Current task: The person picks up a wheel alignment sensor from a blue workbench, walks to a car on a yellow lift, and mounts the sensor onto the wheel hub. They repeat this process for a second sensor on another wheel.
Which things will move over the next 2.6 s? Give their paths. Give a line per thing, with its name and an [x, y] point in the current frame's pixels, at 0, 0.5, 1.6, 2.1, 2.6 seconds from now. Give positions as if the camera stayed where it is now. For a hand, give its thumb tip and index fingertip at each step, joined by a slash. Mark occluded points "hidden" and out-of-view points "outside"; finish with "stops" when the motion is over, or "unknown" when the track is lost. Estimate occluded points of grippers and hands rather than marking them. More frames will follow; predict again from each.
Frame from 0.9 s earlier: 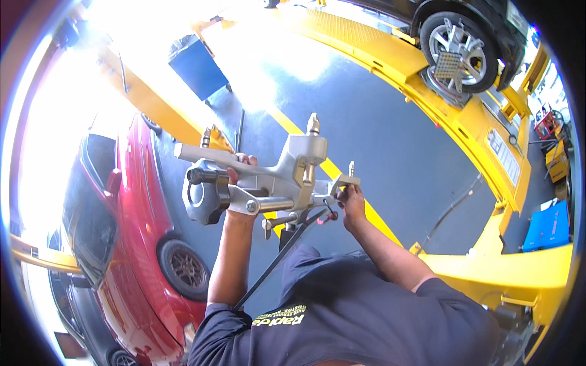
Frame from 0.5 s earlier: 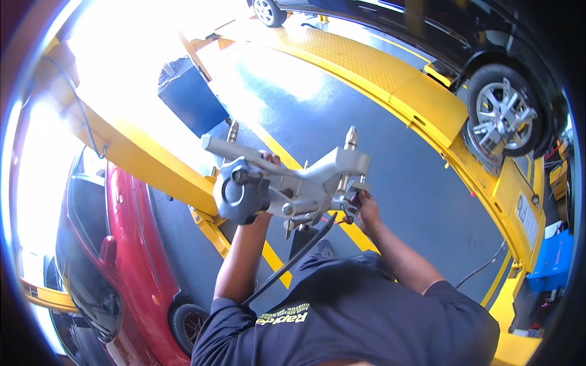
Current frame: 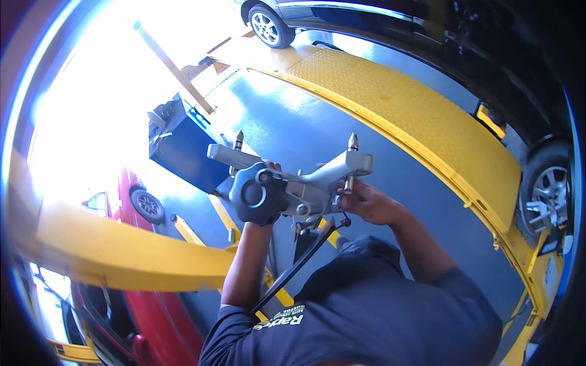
wheel alignment clamp with dotted target board: [293, 201] [225, 86] [211, 52] [235, 46] [238, 49]
left hand: [266, 170]/[269, 164] [206, 79]/[216, 76] [209, 40]/[215, 42] [225, 49]/[232, 48] [229, 55]/[235, 52]
right hand: [338, 203]/[337, 166] [226, 83]/[240, 72] [211, 35]/[216, 38] [223, 37]/[224, 43] [234, 44]/[238, 48]

